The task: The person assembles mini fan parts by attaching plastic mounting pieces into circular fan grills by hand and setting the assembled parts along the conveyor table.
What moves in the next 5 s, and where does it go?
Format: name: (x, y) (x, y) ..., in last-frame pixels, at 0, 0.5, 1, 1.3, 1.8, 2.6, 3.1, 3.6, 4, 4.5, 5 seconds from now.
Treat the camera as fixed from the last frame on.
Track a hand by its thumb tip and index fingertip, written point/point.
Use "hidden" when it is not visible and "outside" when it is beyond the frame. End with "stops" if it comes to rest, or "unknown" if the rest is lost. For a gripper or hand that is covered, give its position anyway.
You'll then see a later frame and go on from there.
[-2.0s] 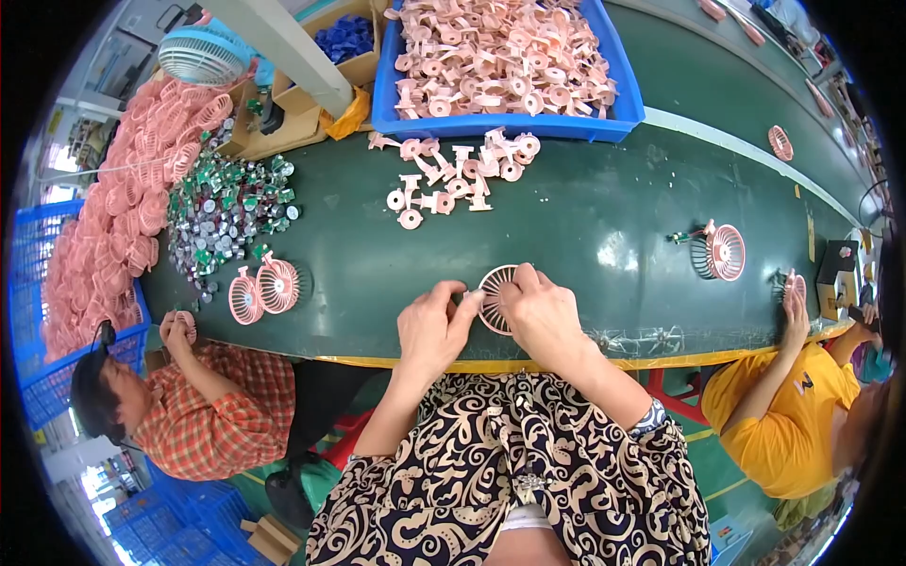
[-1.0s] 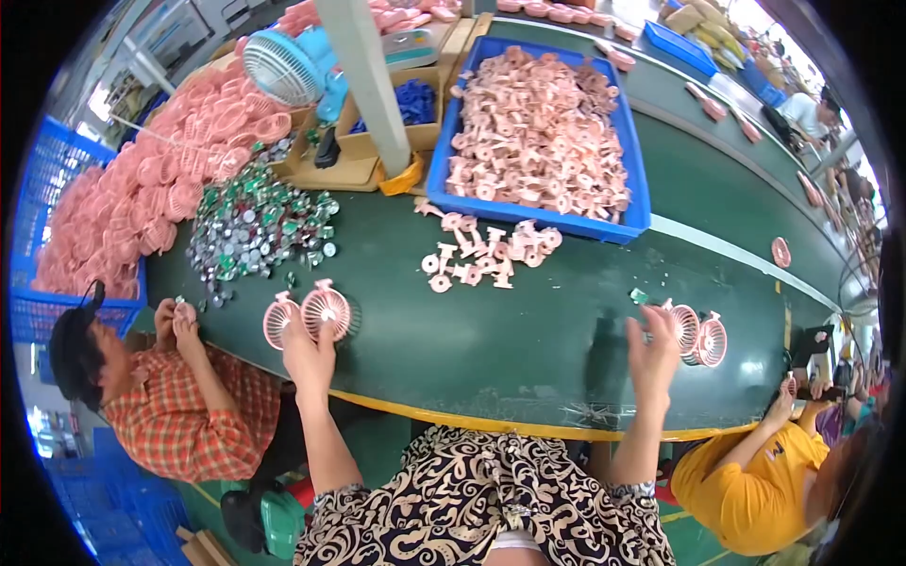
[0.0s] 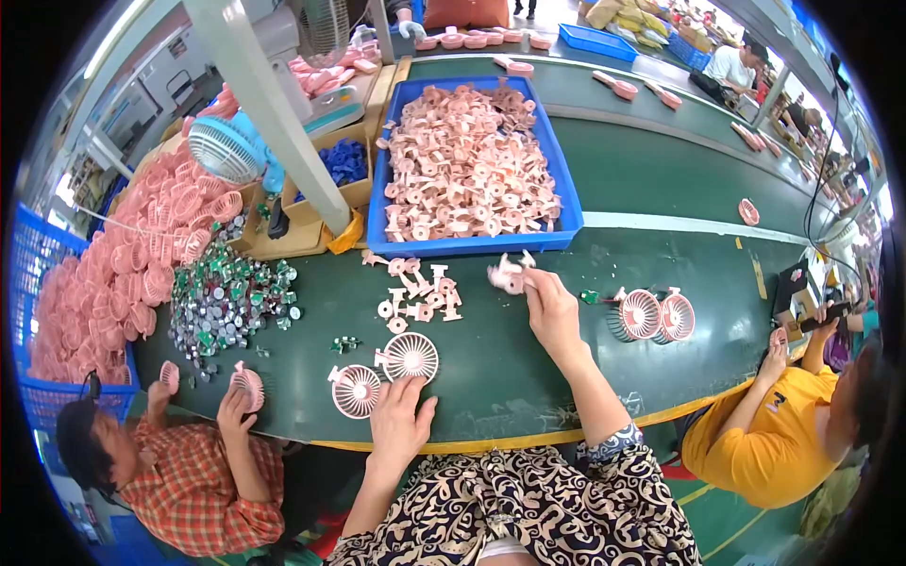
pink round fan grill: (411, 359) (473, 379) (472, 382) (474, 381) (486, 389) (487, 388) (562, 366) (668, 317) stops
pink round fan grill: (357, 391) (357, 391) (357, 391) (357, 391) (357, 391) (357, 391) (357, 391) (418, 382) (447, 379) (452, 384) (469, 389)
bunch of pink mounting pieces: (510, 273) (516, 286) (501, 302) stops
pink plastic mounting piece: hidden hidden (538, 275) (576, 335) (520, 365) (469, 389) hidden hidden hidden hidden hidden
pink plastic mounting piece: hidden hidden (525, 319) (525, 319) (525, 319) (525, 319) (525, 319) (524, 320) (531, 330) (555, 339) (461, 386)
left hand: (432, 401)/(423, 380) (485, 425)/(485, 394) (438, 395)/(432, 369) (440, 386)/(436, 377) (448, 395)/(446, 391) (465, 387)/(446, 366) (415, 393)/(405, 375) (410, 413)/(399, 388) (430, 412)/(422, 378) (416, 394)/(410, 383) (433, 396)/(428, 394)
right hand: (526, 288)/(525, 275) (540, 280)/(536, 267) (551, 294)/(557, 274) (582, 346)/(588, 331) (531, 380)/(540, 362) (489, 396)/(493, 390) (548, 389)/(560, 361) (546, 329)/(546, 307) (536, 344)/(537, 327) (564, 353)/(569, 337) (476, 393)/(482, 375)

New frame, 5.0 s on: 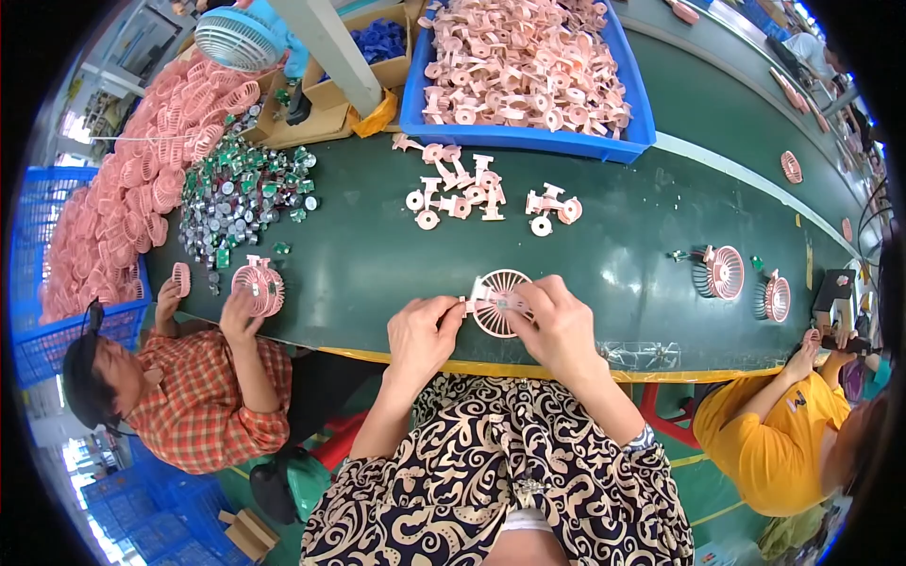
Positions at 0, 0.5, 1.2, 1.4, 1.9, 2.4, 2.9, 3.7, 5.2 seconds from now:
pink round fan grill: (503, 303) (501, 302) (500, 301) (504, 300) (512, 299) (540, 293) (679, 253) (729, 215) (729, 215)
pink round fan grill: (255, 287) (255, 287) (255, 287) (255, 287) (255, 287) (255, 287) (279, 281) (404, 239) (525, 297)
pink round fan grill: (268, 293) (268, 293) (268, 293) (268, 293) (268, 293) (268, 293) (286, 287) (402, 248) (405, 240)
bunch of pink mounting pieces: (552, 208) (552, 208) (552, 208) (552, 208) (552, 208) (552, 208) (552, 208) (547, 213) (549, 239)
pink plastic mounting piece: hidden hidden hidden hidden hidden hidden hidden (559, 207) (633, 268)
left hand: (460, 306)/(455, 303) (450, 312)/(453, 305) (473, 300)/(458, 282) (477, 296)/(457, 274) (495, 294)/(463, 260) (408, 264)/(391, 245) (251, 272)/(262, 265) (418, 280)/(369, 230) (483, 305)/(478, 280)
right hand: (510, 309)/(520, 289) (503, 306)/(511, 289) (503, 306)/(511, 304) (497, 316)/(502, 302) (498, 320)/(504, 294) (528, 315)/(540, 282) (638, 258)/(654, 244) (566, 221)/(573, 208) (637, 277)/(648, 267)

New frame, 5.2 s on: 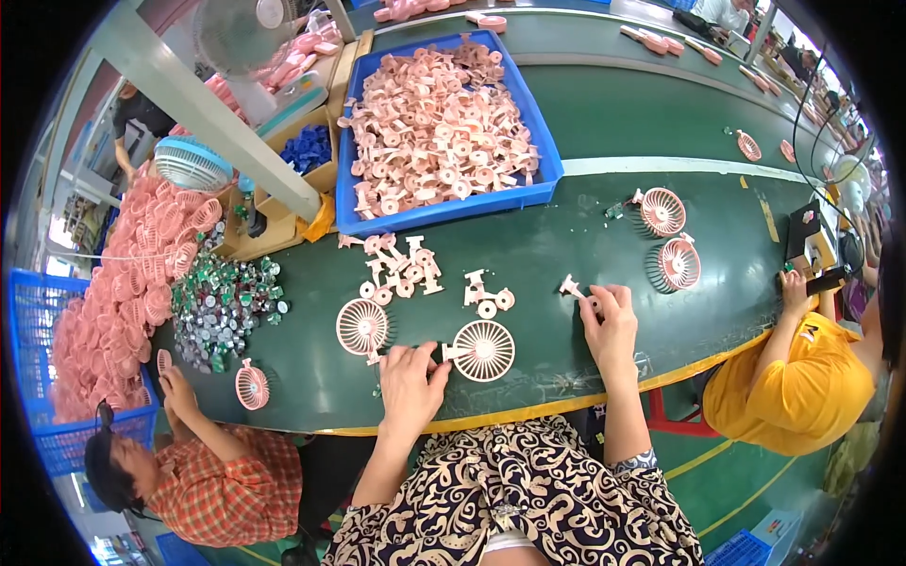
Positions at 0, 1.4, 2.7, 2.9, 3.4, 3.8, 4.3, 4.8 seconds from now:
pink round fan grill: (483, 350) (493, 351) (547, 338) (645, 283) stops
pink round fan grill: (362, 327) (362, 327) (362, 327) (361, 329) (448, 351) (452, 355) (451, 355) (468, 358)
pink plastic mounting piece: (580, 294) (475, 352) hidden hidden hidden hidden hidden hidden
pink plastic mounting piece: hidden hidden hidden hidden (494, 293) (543, 293) (532, 284) (556, 293)
left hand: (447, 365)/(436, 344) (466, 350)/(448, 335) (437, 351)/(416, 327) (396, 360)/(379, 347) (437, 386)/(433, 354) (419, 369)/(412, 358) (418, 364)/(413, 360) (426, 367)/(425, 361)
right hand: (587, 300)/(594, 288) (501, 359)/(501, 353) (533, 372)/(541, 340) (608, 310)/(621, 291) (506, 304)/(504, 284) (565, 314)/(567, 304) (521, 301)/(537, 291) (565, 310)/(564, 292)

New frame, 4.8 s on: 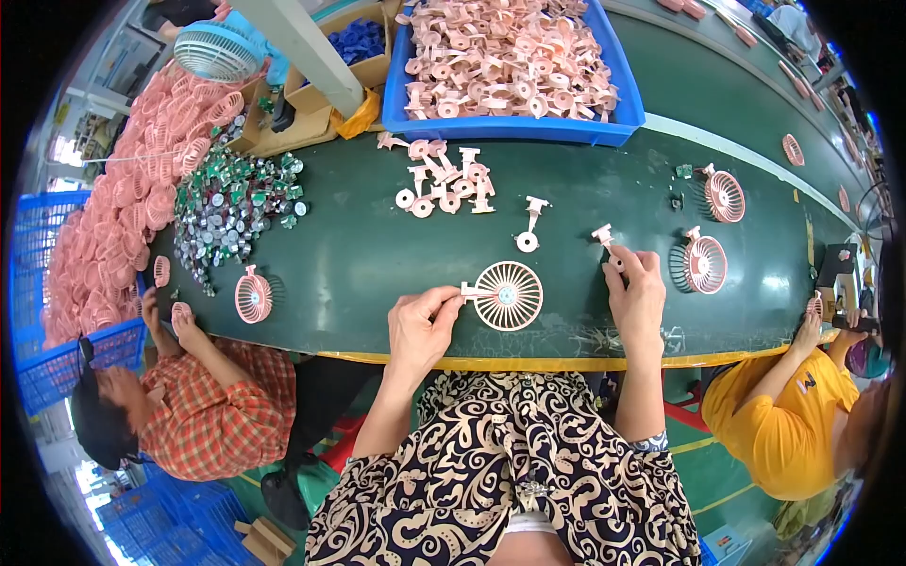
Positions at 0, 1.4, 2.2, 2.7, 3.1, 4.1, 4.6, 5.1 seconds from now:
pink plastic mounting piece: (607, 246) (492, 304) (492, 304) (491, 300) (489, 302) (489, 302) hidden hidden
left hand: (458, 298)/(457, 291) (489, 300)/(476, 285) (482, 312)/(477, 286) (492, 306)/(480, 290) (491, 305)/(482, 288) (493, 302)/(473, 282) (493, 297)/(475, 266) (494, 298)/(476, 266)
right hand: (613, 266)/(616, 248) (514, 314)/(521, 310) stops

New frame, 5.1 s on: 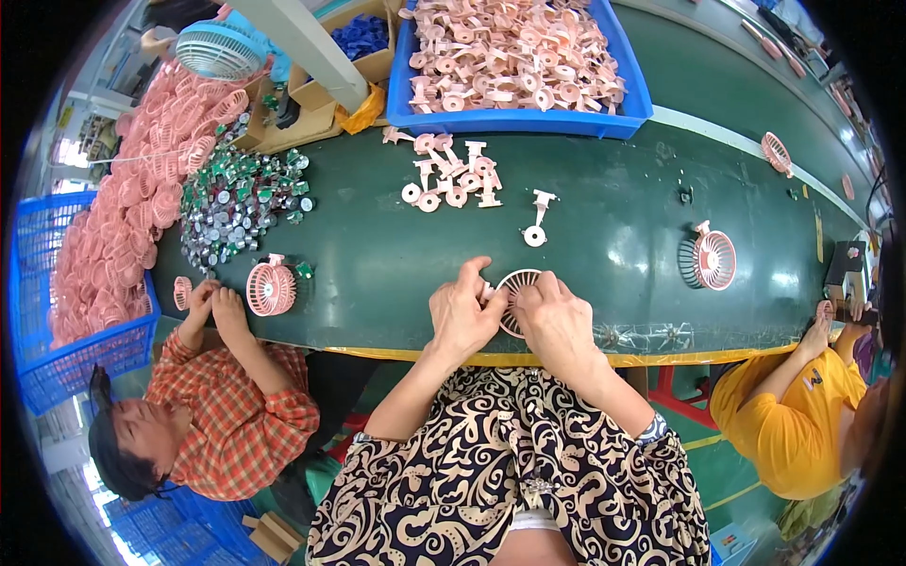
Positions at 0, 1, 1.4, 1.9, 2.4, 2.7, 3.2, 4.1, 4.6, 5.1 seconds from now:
pink round fan grill: (522, 301) (710, 252) stops
pink round fan grill: (269, 287) (306, 272) (351, 242) (363, 239) (417, 257) (522, 292) (525, 293) (529, 302) stops
pink round fan grill: (275, 293) (311, 277) (349, 251) (359, 249) (389, 259) (403, 276) stops
pink plastic mounting piece: (539, 219) (539, 219) (536, 210) (589, 248) (600, 259) (597, 259) (596, 258) (586, 266) (512, 302) (506, 299)
left hand: (501, 293)/(483, 261) (292, 283)/(281, 279) (381, 282)/(361, 258) (399, 259)/(329, 224) (460, 284)/(387, 235) (534, 328)/(496, 251) (481, 309)/(475, 280) (484, 301)/(479, 297) stops
right hand: (522, 309)/(530, 305) (575, 232)/(587, 224) (524, 227)/(543, 218) (588, 261)/(593, 252) (592, 265)/(604, 263) (588, 261)/(601, 263) (588, 266)/(600, 267) (591, 279)/(605, 262) (525, 310)/(533, 297) (521, 308)/(529, 301)

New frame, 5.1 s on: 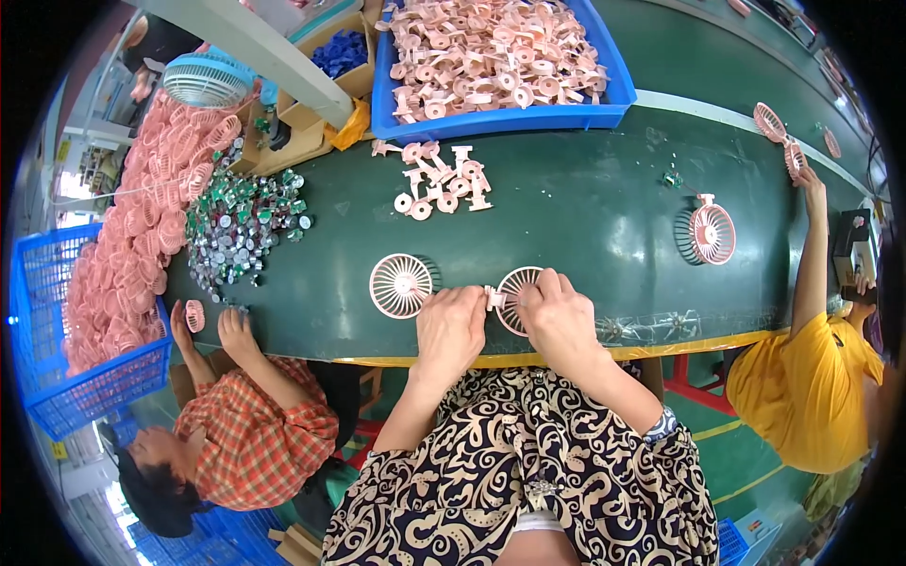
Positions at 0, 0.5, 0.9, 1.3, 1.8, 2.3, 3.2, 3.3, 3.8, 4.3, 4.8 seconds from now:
pink round fan grill: (527, 300) (525, 299) (529, 295) (612, 250) (700, 222) stops
pink round fan grill: (401, 284) (401, 284) (401, 284) (387, 296) (393, 293) (451, 295) (460, 290) (459, 290) (470, 294) (479, 298) (478, 297)
pink plastic mounting piece: hidden hidden hidden hidden hidden (483, 191) (514, 211) (516, 212) (521, 212) stops
pink plastic mounting piece: hidden hidden hidden hidden hidden hidden (518, 188) (526, 192) (541, 195) (561, 177) (561, 177)
pink plastic mounting piece: hidden hidden hidden hidden hidden hidden (539, 171) (543, 174) (531, 146) stops
left hand: (481, 299)/(478, 296) (499, 285)/(480, 258) (493, 292)/(479, 270) (435, 298)/(422, 282) (430, 300)/(421, 298) (459, 325)/(459, 284) (418, 297)/(413, 276) (418, 297)/(413, 278) (421, 299)/(420, 296) (432, 302)/(435, 299) (430, 301)/(433, 298)
right hand: (523, 306)/(531, 298) (532, 306)/(532, 292) (521, 310)/(532, 295) (588, 280)/(609, 250) (647, 249)/(661, 235) (503, 204)/(498, 190) (513, 214)/(520, 191) (517, 216)/(525, 192) (516, 220)/(532, 195) (515, 226)/(542, 208) (518, 213)/(547, 205)

